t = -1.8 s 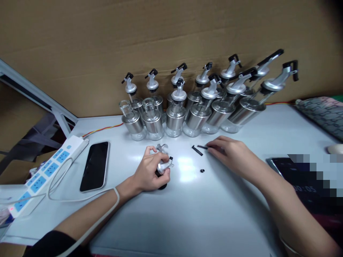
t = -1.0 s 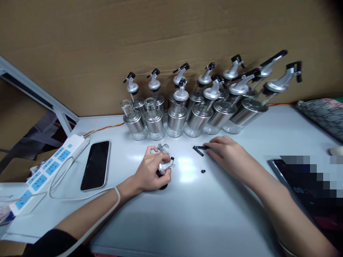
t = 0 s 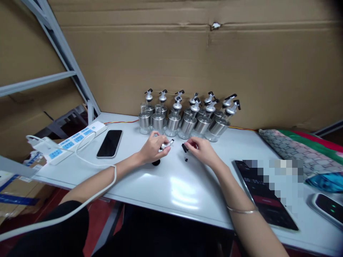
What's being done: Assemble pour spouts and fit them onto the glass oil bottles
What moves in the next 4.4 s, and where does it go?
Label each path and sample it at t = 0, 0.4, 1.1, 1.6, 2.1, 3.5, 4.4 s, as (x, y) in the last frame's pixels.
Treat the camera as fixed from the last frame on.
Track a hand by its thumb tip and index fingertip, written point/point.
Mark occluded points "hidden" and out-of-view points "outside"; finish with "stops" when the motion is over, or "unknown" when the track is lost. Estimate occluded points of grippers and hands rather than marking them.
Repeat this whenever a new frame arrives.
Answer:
silver pour spout: (166, 146) (177, 146) (176, 145) (169, 143) stops
small black spout cap: (173, 141) (185, 142) (181, 143) (185, 144) (187, 155) (187, 154) (187, 157)
left hand: (168, 147)/(167, 146) (181, 148)/(180, 146) (176, 147)/(178, 146) (174, 144)/(175, 142) (176, 146)/(177, 145) stops
right hand: (185, 144)/(187, 148) (192, 136)/(192, 137) (183, 146)/(182, 144) (184, 143)/(187, 150) (183, 153)/(187, 156) (186, 153)/(189, 154) (186, 160)/(189, 160)

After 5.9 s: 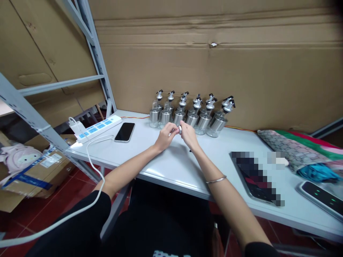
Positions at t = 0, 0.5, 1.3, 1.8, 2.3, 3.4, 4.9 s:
silver pour spout: (178, 129) (179, 133) (180, 135) (178, 133) (177, 133) (174, 129) (168, 134)
left hand: (179, 130)/(178, 131) (184, 139)/(183, 130) (186, 139)/(180, 134) (186, 136)/(180, 137) (184, 130)/(172, 136) (178, 134)/(178, 130) (163, 134)/(168, 125)
right hand: (178, 121)/(177, 129) (178, 126)/(179, 133) (179, 128)/(180, 133) (181, 124)/(181, 131) (182, 125)/(185, 138) (176, 126)/(178, 134) (178, 136)/(177, 133)

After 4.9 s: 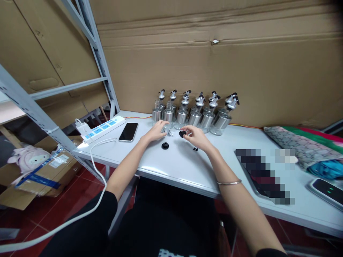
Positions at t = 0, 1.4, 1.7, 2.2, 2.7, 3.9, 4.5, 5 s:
round black spout stopper: (182, 133) (172, 148) stops
steel-sleeved glass oil bottle: (181, 116) (180, 116) (184, 118) (185, 127) (189, 132) (184, 116) stops
silver pour spout: (185, 100) (185, 100) (194, 103) (196, 113) (199, 107) (219, 109) (194, 121) (184, 127)
black spout lever: hidden hidden hidden hidden hidden (224, 105) (198, 118) (187, 124)
left hand: (166, 133)/(171, 124) (173, 129)/(173, 121) (189, 130)/(181, 113) (198, 138)/(187, 123) (197, 145)/(193, 129) (183, 119)/(183, 105) (176, 125)/(175, 114) (186, 133)/(186, 128)
right hand: (181, 135)/(180, 131) (182, 98)/(184, 97) (194, 106)/(194, 99) (190, 116)/(190, 109) (198, 110)/(192, 112) (221, 108)/(216, 110) (192, 118)/(190, 117) (184, 127)/(184, 121)

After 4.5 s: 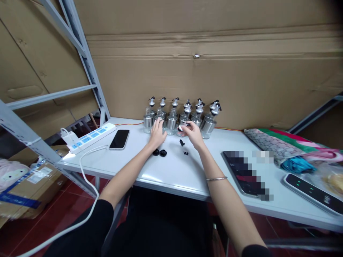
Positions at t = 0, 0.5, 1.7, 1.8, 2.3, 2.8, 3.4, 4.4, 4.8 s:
silver pour spout: (183, 127) (175, 133) (176, 136) (176, 137) (175, 138) (176, 137) stops
black spout lever: (186, 124) (176, 129) (178, 132) (178, 133) (184, 132) (190, 131) (183, 144) stops
left hand: (167, 131)/(165, 120) (177, 139)/(177, 133) (177, 141)/(175, 139) (176, 141)/(174, 141) (176, 142)/(174, 142) (179, 138)/(176, 141) (179, 138)/(175, 138) (178, 134)/(177, 137) (179, 136)/(177, 134)
right hand: (181, 124)/(180, 123) (174, 133)/(174, 127) (172, 137)/(176, 133) (173, 136)/(178, 137) (174, 136)/(178, 137) (188, 125)/(189, 133) (180, 130)/(180, 134) (176, 133)/(177, 136) (176, 131)/(178, 135)

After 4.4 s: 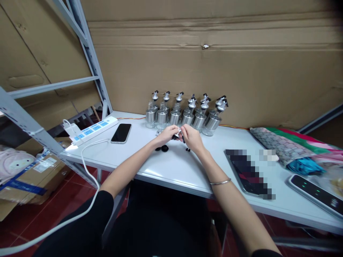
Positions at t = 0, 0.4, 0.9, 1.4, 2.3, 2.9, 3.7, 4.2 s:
small black spout cap: hidden hidden hidden hidden hidden (185, 133) (190, 146) (188, 148)
right hand: (178, 129)/(179, 132) (179, 126)/(181, 131) (179, 131)/(179, 132) (178, 130)/(179, 132) (181, 127)/(181, 134) (182, 127)/(183, 135) (187, 144)/(189, 146) (185, 146)/(188, 149)

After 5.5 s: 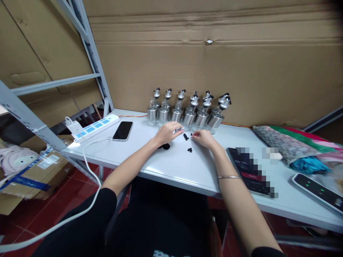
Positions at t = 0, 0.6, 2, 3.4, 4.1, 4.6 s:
left hand: (184, 131)/(183, 130) (184, 132)/(183, 130) (183, 129)/(186, 127) (186, 138)/(183, 134) (188, 136)/(181, 139) (189, 136)/(187, 136)
right hand: (191, 136)/(192, 135) (187, 136)/(187, 134) (185, 123)/(182, 126) (183, 127)/(185, 132) (180, 126)/(182, 133) (198, 121)/(193, 134)

